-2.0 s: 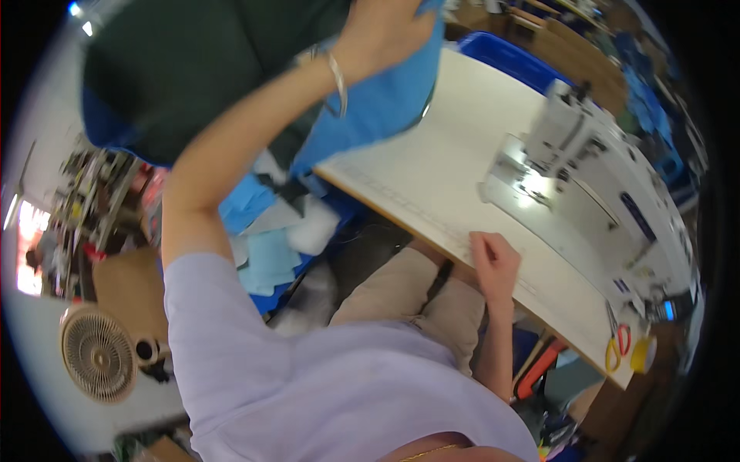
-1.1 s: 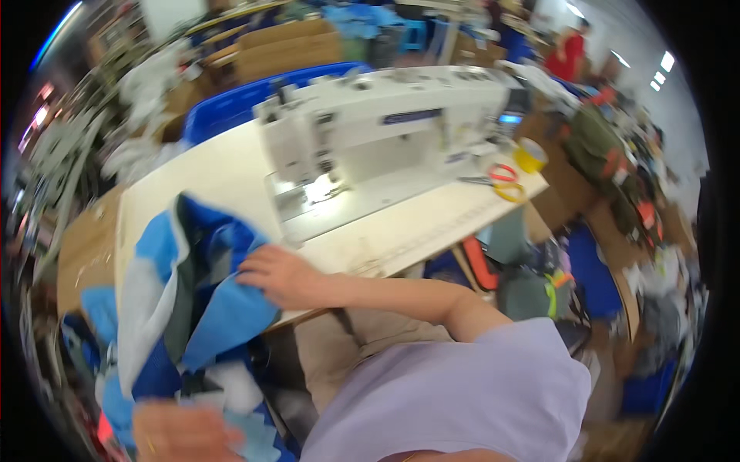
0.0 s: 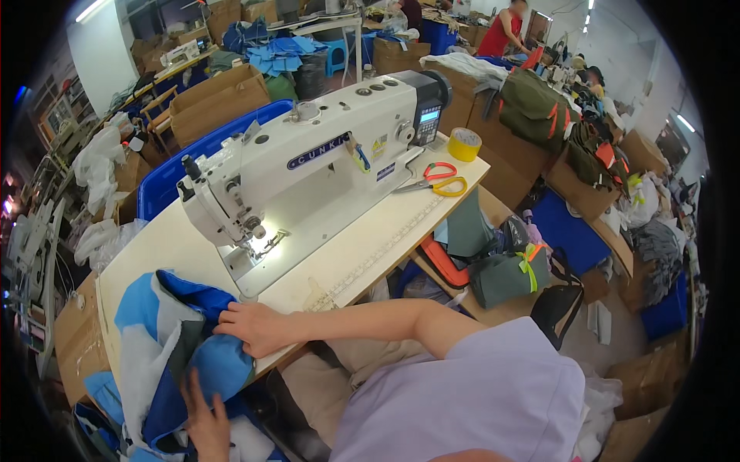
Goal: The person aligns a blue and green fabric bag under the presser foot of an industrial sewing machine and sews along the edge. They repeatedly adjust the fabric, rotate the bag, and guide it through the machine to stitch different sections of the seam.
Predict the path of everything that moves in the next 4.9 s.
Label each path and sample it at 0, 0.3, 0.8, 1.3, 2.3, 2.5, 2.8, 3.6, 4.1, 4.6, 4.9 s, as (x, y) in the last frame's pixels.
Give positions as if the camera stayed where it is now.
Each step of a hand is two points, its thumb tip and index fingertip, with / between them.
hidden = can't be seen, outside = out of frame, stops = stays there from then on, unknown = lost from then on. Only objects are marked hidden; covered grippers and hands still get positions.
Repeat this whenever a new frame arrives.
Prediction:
blue and green fabric bag: (179, 346) (165, 344) (193, 351) (196, 360) (233, 364) (241, 370) (225, 367) (221, 388) (217, 387) (221, 392) (222, 406)
left hand: (217, 399)/(193, 371) (156, 352)/(122, 326) (171, 330)/(148, 308) (161, 314)/(151, 307) (223, 330)/(208, 293) (233, 333)/(221, 297) (147, 279)/(158, 266) (132, 296)/(127, 266) (96, 351)/(75, 337) (119, 398)/(108, 395) (121, 394)/(113, 393)
right hand: (243, 344)/(220, 335) (267, 364)/(264, 365) (289, 373)/(273, 369) (254, 352)/(229, 338) (277, 358)/(280, 351) (308, 376)/(301, 373) (339, 358)/(316, 363) (300, 362)/(295, 362) (322, 335)/(298, 331) (337, 357)/(315, 341) (333, 355)/(313, 349)

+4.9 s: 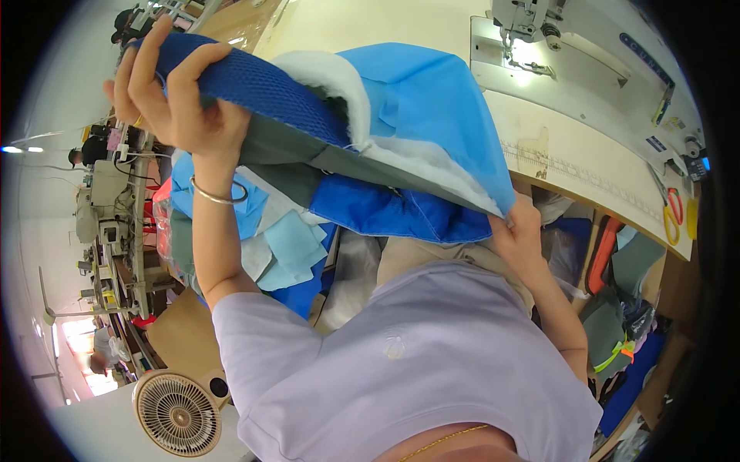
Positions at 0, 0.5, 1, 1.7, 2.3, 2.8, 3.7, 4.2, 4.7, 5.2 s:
blue and green fabric bag: (358, 144) (357, 145) (370, 132) (426, 126) (392, 121) (315, 119) (228, 106) (257, 101) (232, 115) (266, 52)
left hand: (241, 52)/(231, 44) (245, 31)/(259, 26) (256, 1)/(256, 1) (387, 112)/(378, 54) (285, 108)/(293, 106) (193, 165)/(200, 141) (92, 81)/(95, 59) (115, 104)/(121, 85) (109, 128)/(112, 117) (171, 127)/(180, 111)
right hand: (491, 210)/(486, 186) (499, 228)/(487, 222) (481, 174)/(475, 168) (535, 87)/(513, 79) (539, 75)/(514, 62) (501, 38)/(477, 38) (361, 97)/(350, 87) (389, 147)/(380, 136) (329, 57)/(329, 72) outside

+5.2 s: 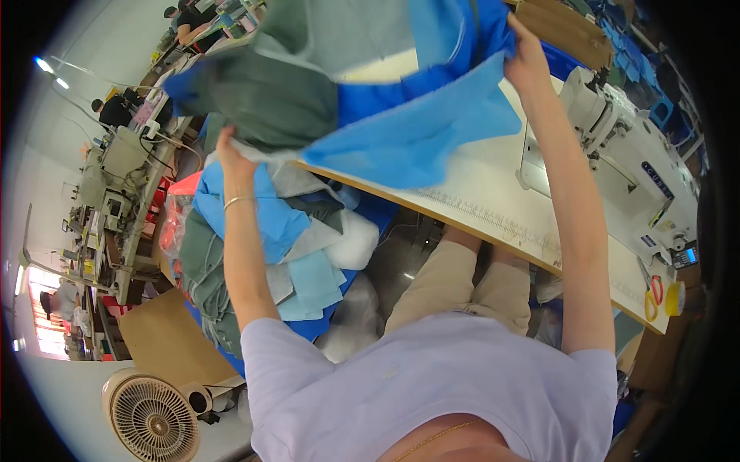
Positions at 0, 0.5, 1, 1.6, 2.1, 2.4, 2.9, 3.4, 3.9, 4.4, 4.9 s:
blue and green fabric bag: (358, 92) (403, 128) (418, 125) (435, 152) (361, 134) (372, 152) (425, 203) (431, 290) (437, 245) (443, 253) (437, 259)
left hand: (230, 123)/(243, 111) (395, 113)/(389, 114) (401, 2)/(385, 4) outside outside unknown
right hand: (508, 10)/(491, 8) (460, 32)/(446, 31) (436, 61)/(454, 23) (528, 59)/(507, 54) (539, 95)/(504, 100) (436, 197)/(453, 203) (558, 229)/(511, 169) (501, 340)/(455, 279) (516, 231)/(517, 221) (505, 302)/(501, 291) (504, 318)/(493, 296)

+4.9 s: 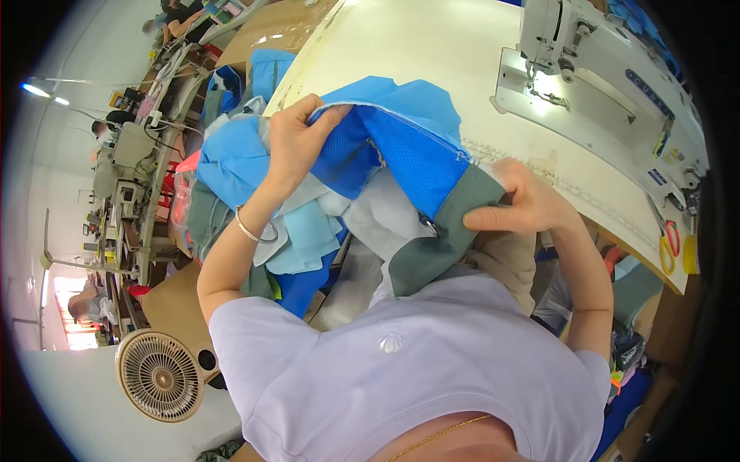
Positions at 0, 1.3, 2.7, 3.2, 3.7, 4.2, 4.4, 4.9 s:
blue and green fabric bag: (393, 179) (204, 216) (444, 120) (436, 140) (437, 164) (448, 147) (443, 137) (434, 126)
left hand: (341, 112)/(336, 113) (93, 85)/(97, 82) (514, 101)/(516, 75) (492, 90)/(491, 68) (387, 122)/(390, 125) (440, 71)/(425, 78) (446, 42)/(443, 46) (429, 53)/(418, 49)
right hand: (470, 236)/(459, 215) (315, 270)/(335, 257) (454, 212)/(451, 210) (451, 223)/(454, 215) (490, 247)/(467, 222) (449, 247)/(443, 233) (442, 253)/(438, 241) (433, 237)/(431, 223)

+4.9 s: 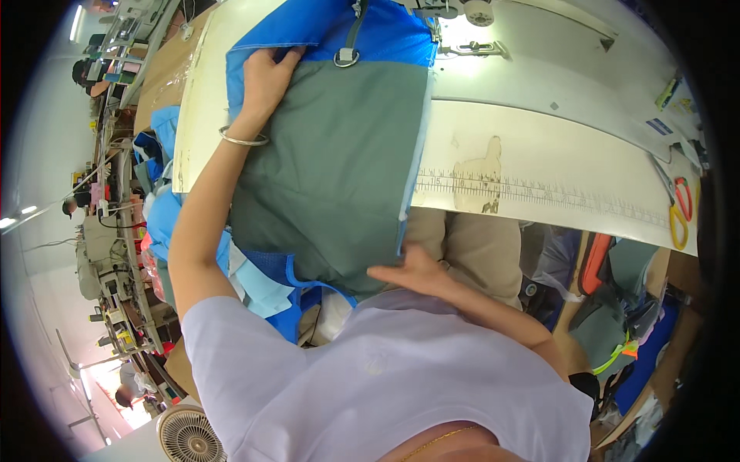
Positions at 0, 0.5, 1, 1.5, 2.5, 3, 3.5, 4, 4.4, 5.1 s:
blue and green fabric bag: (333, 139) (332, 169) (330, 178) (329, 172) (334, 139) (348, 201) (335, 198) (317, 203) (278, 228) (334, 164)
left hand: (301, 47)/(291, 45) (390, 94)/(404, 70) (402, 100)/(420, 79) (403, 103)/(422, 80) (419, 100)/(440, 72) (383, 144)/(394, 119) (320, 312)/(330, 304) (198, 324)/(191, 310) (106, 287)/(93, 260) (343, 49)/(350, 54)
right hand: (370, 272)/(370, 247) (357, 296)/(362, 295) (388, 248)/(385, 226) (377, 269)/(389, 276) (386, 261)/(382, 258) (387, 274)/(382, 271) (421, 280)/(390, 272) (380, 256)/(386, 235) (423, 225)/(444, 168) (367, 267)/(368, 236)

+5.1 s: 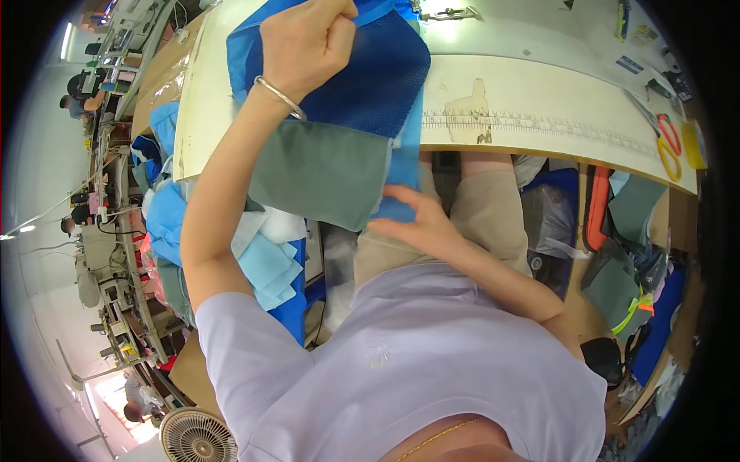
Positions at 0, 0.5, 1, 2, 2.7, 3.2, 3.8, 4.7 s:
blue and green fabric bag: (335, 115) (339, 102) (342, 95) (324, 79) (333, 67) (327, 67) (335, 78) (340, 71)
left hand: (339, 14)/(346, 18) (374, 9)/(379, 10) (381, 52)/(391, 37) (403, 80)/(401, 74) (402, 64)/(391, 62) (417, 74)/(404, 72) (404, 27)/(384, 23) (403, 44)/(406, 25)
right hand: (372, 225)/(371, 197) (381, 231)/(382, 239) (377, 242)/(375, 239) (449, 102)/(434, 89) (443, 108)/(433, 95) (444, 78)/(429, 59) (444, 92)/(432, 81) (440, 56)/(434, 54)

